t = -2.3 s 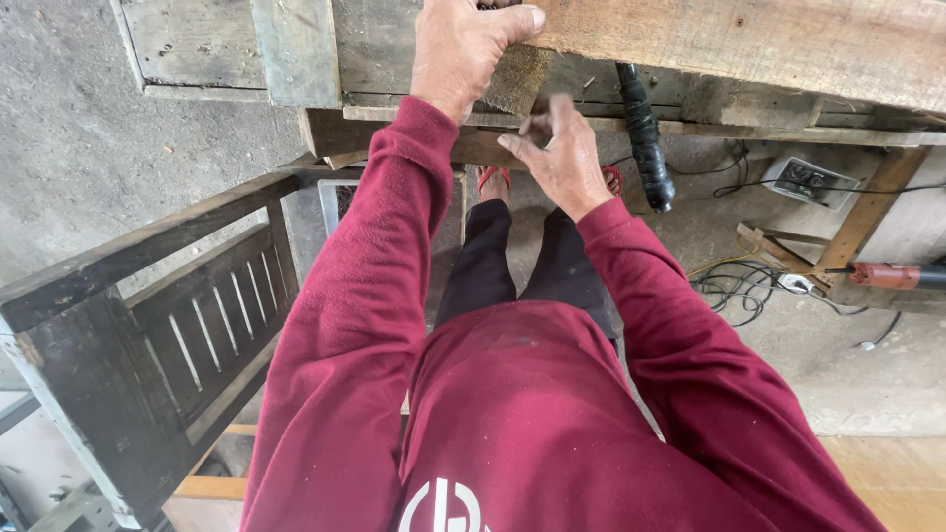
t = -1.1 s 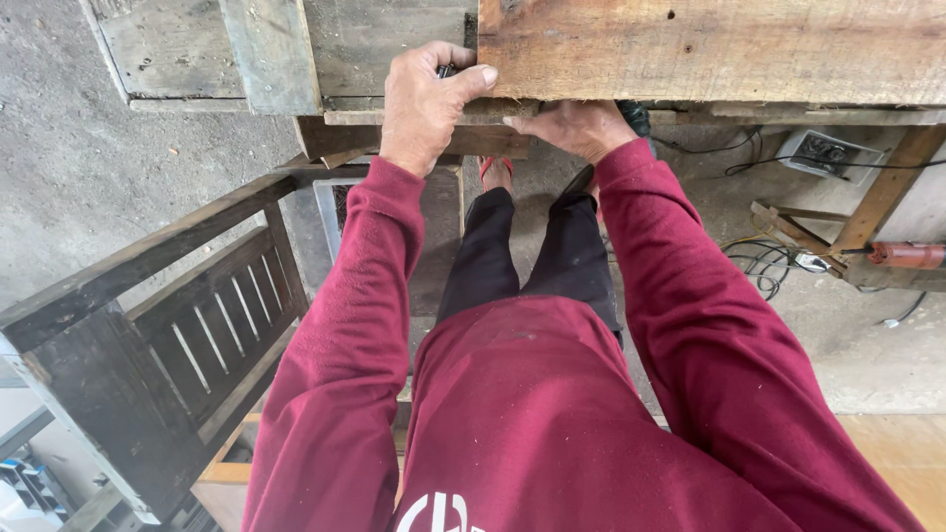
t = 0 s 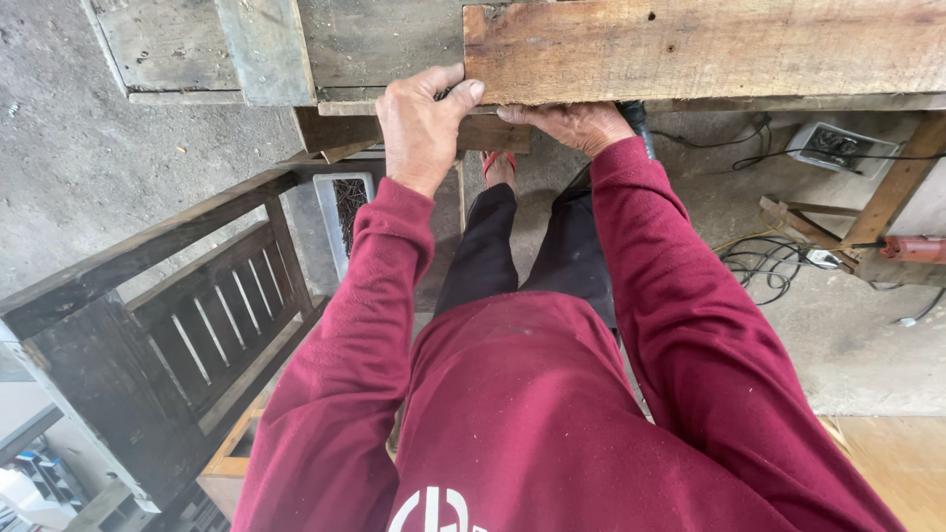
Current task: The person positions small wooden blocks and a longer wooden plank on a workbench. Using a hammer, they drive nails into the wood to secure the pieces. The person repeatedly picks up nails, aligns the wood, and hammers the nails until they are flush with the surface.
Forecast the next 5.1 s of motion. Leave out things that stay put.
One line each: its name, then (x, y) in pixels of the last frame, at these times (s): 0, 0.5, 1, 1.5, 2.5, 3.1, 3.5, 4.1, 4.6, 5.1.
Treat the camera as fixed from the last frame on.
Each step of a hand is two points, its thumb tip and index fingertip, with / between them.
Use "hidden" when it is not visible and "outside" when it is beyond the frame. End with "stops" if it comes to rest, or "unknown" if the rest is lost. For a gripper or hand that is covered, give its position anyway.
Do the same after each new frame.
long wooden plank: (709, 50) (708, 49) (703, 51) (700, 57) (748, 50) (748, 50) (748, 50) (744, 43) (751, 44) (730, 43)
claw hammer with black grip: (634, 117) (634, 117) (634, 117) (634, 117) (634, 117) (646, 99) (617, 89) (617, 122) (615, 241) (731, 59)
handful of nails: hidden hidden hidden hidden (436, 181) (499, 238) (465, 216) (484, 91) outside (382, 121)
left hand: (478, 84)/(463, 66) (479, 127)/outside (480, 131)/outside (477, 97)/(470, 84) (428, 153)/(440, 127) (483, 214)/(491, 210) (419, 193)/(441, 195) outside outside (356, 65)/(359, 42)
right hand: (500, 117)/(514, 81) (505, 119)/(521, 79) (505, 117)/(522, 69) (504, 122)/(519, 74) (582, 169)/(602, 124) (627, 156)/(654, 96) (606, 155)/(633, 95) (602, 190)/(631, 147) (666, 315)/(678, 263) (870, 85)/(865, 29)

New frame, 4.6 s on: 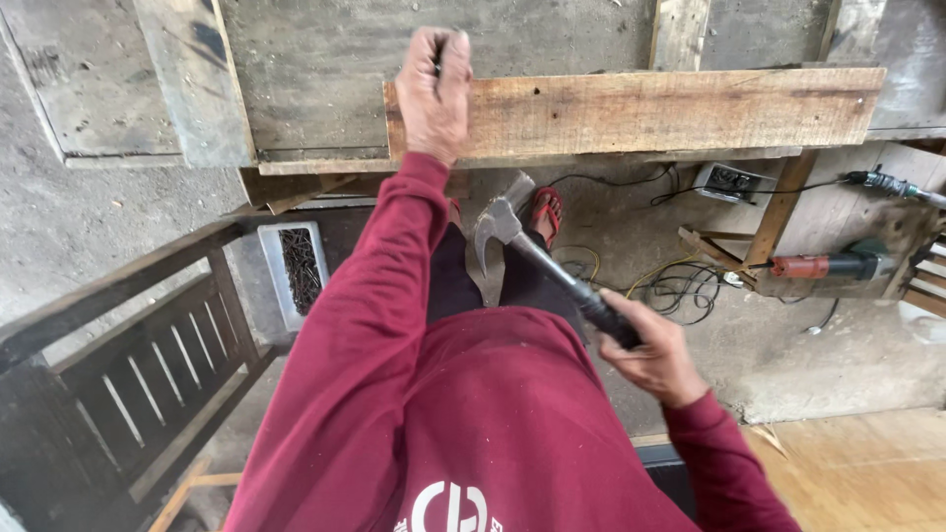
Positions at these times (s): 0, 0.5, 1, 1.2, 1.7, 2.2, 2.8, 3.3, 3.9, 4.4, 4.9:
long wooden plank: (639, 112) (623, 112) (609, 116) (592, 116) (576, 115) (593, 115) (612, 112) stops
claw hammer with black grip: (554, 270) (627, 123) (651, 123) (651, 123) (651, 123) (651, 123) (651, 123) (651, 123) (624, 119) (544, 215) (521, 190)
handful of nails: (439, 62) (342, 180) (344, 171) (345, 168) (347, 160) hidden hidden hidden (400, 241) (402, 238) (404, 127)
left hand: (461, 34)/(457, 58) (318, 135)/(320, 116) (391, 142)/(371, 125) (385, 148)/(372, 127) (384, 145)/(331, 93) (393, 182)/(380, 83) (369, 154)/(365, 145) (361, 173)/(367, 163) (389, 229)/(390, 217) (382, 220)/(396, 220) (426, 109)/(421, 104)
right hand: (600, 332)/(604, 287) (724, 144)/(712, 105) (471, 175)/(458, 134) (468, 164)/(450, 134) (444, 185)/(447, 151) (443, 179)/(447, 142) (446, 178)/(454, 142) (450, 188)/(454, 139) (685, 157)/(702, 109) (570, 291)/(573, 274) (524, 264)/(538, 265)

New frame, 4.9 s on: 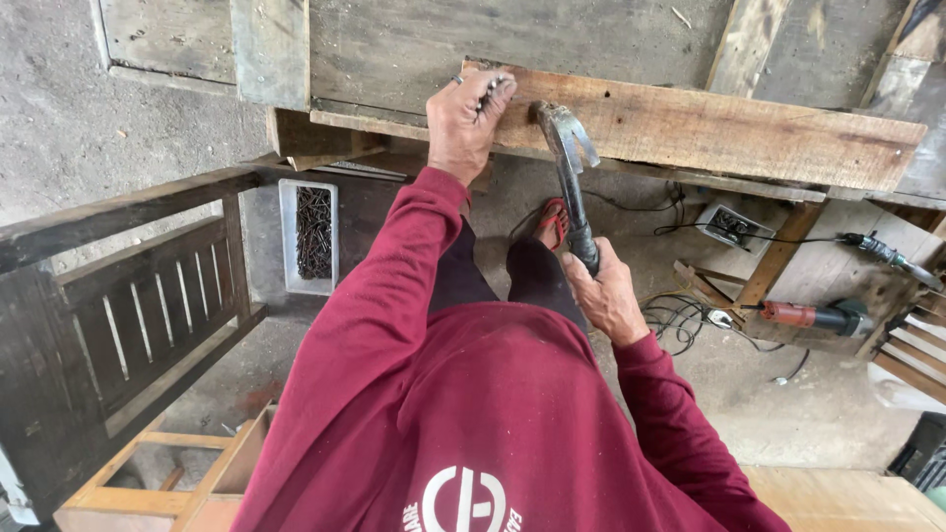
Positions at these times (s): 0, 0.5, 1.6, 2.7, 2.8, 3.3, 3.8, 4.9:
long wooden plank: (695, 130) (695, 130) (695, 130) (665, 134) stops
claw hammer with black grip: (571, 189) (584, 202) (569, 202) (584, 273) (572, 261) (540, 201) (539, 195) (564, 197)
handful of nails: (486, 100) (486, 109) (404, 90) (440, 121) (437, 123) (432, 127) (431, 124) (418, 128)
single steel nail: (503, 81) (508, 98) (490, 114) stops
left hand: (513, 87)/(508, 81) (511, 108)/(510, 92) (426, 73)/(423, 61) (459, 119)/(450, 98) (458, 121)/(449, 101) (454, 124)/(447, 106) (456, 119)/(445, 100) (443, 118)/(432, 95)
right hand: (566, 258)/(577, 262) (569, 264)/(575, 256) (562, 264)/(564, 273) (567, 325)/(575, 338) (559, 306)/(563, 317) (526, 228)/(517, 228) (526, 221)/(516, 221) (549, 254)/(559, 257)

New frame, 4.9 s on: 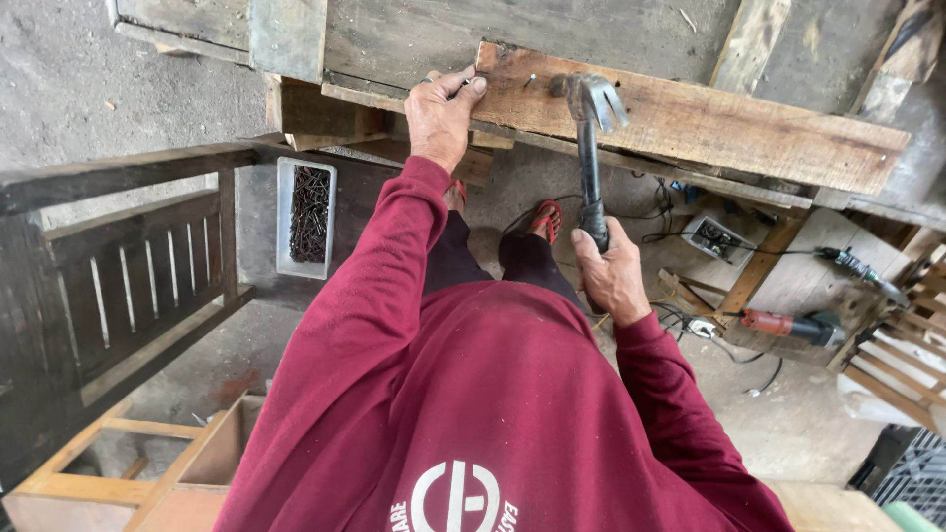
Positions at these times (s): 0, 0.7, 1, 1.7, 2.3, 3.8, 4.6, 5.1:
long wooden plank: (690, 124) (681, 123) (670, 131) (673, 130) (678, 123) (687, 116) (687, 116) (679, 121)
claw hammer with black grip: (590, 177) (607, 180) (908, 274) (600, 158) (614, 136) (557, 174) (564, 181) (763, 246)
handful of nails: (455, 93) hidden hidden hidden hidden (458, 80) (467, 56) (472, 44)
single steel nail: hidden hidden hidden hidden hidden (490, 61) (493, 85) (493, 85)
left hand: (482, 85)/(472, 61) (470, 17)/(463, 28) (466, 15)/(460, 28) (464, 14)/(464, 28) (458, 25)/(447, 32) (494, 68)/(489, 56) (468, 23)/(471, 11) (505, 30)/(509, 36)
right hand: (575, 230)/(583, 234) (596, 234)/(602, 238) (686, 246)/(670, 213) (604, 221)/(611, 226) (620, 199)/(619, 204) (534, 222)/(537, 227) (549, 247)/(551, 249) (634, 281)/(628, 237)

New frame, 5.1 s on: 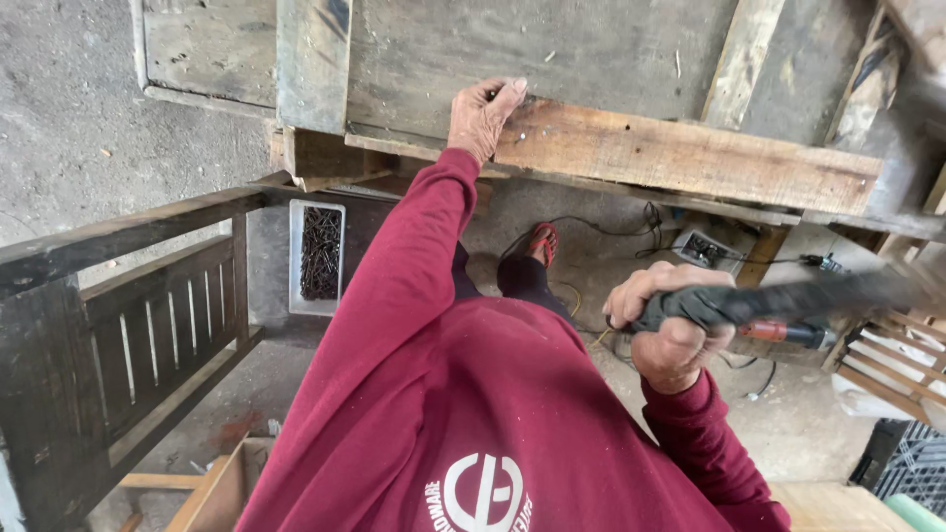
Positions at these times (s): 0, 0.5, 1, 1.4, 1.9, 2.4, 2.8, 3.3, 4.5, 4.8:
long wooden plank: (687, 160) (687, 151) (685, 153) (693, 148) (691, 165) (665, 153) stops
claw hammer with black grip: (798, 300) (842, 315) (850, 311) (623, 192) (568, 224) (561, 256) (575, 292) (544, 274) (753, 229) (836, 95)
handful of nails: (489, 96) (490, 86) (484, 90) (492, 78) hidden hidden hidden hidden (652, 257) (721, 199)
left hand: (521, 84)/(523, 87) (519, 78)/(522, 85) (514, 74)/(520, 78) (520, 76)/(522, 85) (518, 87)/(519, 90) (418, 139)/(448, 141) (537, 298)/(547, 299) (470, 214)/(459, 212) (657, 223)/(661, 242) (729, 162)/(733, 174)
right hand: (680, 332)/(669, 289) (742, 353)/(696, 300) (800, 363)/(736, 299) (617, 269)/(614, 266) (574, 276)/(581, 284) (583, 313)/(593, 301) (604, 335)/(613, 335) (554, 308)/(557, 307) (727, 292)/(734, 280) (830, 166)/(872, 138)

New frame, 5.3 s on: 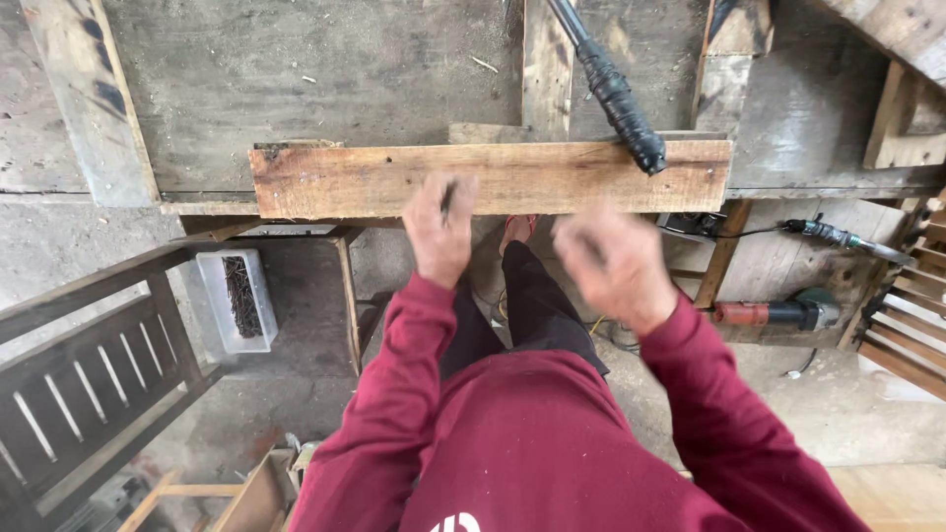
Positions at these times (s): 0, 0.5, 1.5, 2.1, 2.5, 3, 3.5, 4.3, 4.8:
long wooden plank: (492, 179) (491, 202) (481, 204) (480, 208) (489, 208) (491, 210) (485, 208) (504, 213) (493, 208)
handful of nails: (446, 199) hidden hidden hidden hidden hidden hidden hidden (334, 187)
small wooden block: (488, 134) (480, 155) hidden hidden hidden (477, 163) stops
left hand: (466, 180)/(462, 183) (415, 225)/(420, 249) (432, 232)/(433, 245) (416, 227)/(418, 241) (419, 228)/(422, 246) (420, 232)/(423, 253) (408, 246)/(415, 260) (342, 166)/(338, 191) (341, 169)/(338, 191)
right hand: (566, 240)/(567, 229) (486, 208)/(498, 147) (500, 229)/(507, 175) (488, 230)/(508, 168) (498, 235)/(513, 181) (497, 224)/(506, 182) (517, 241)/(560, 205) (389, 288)/(400, 237) (392, 246)/(422, 235)

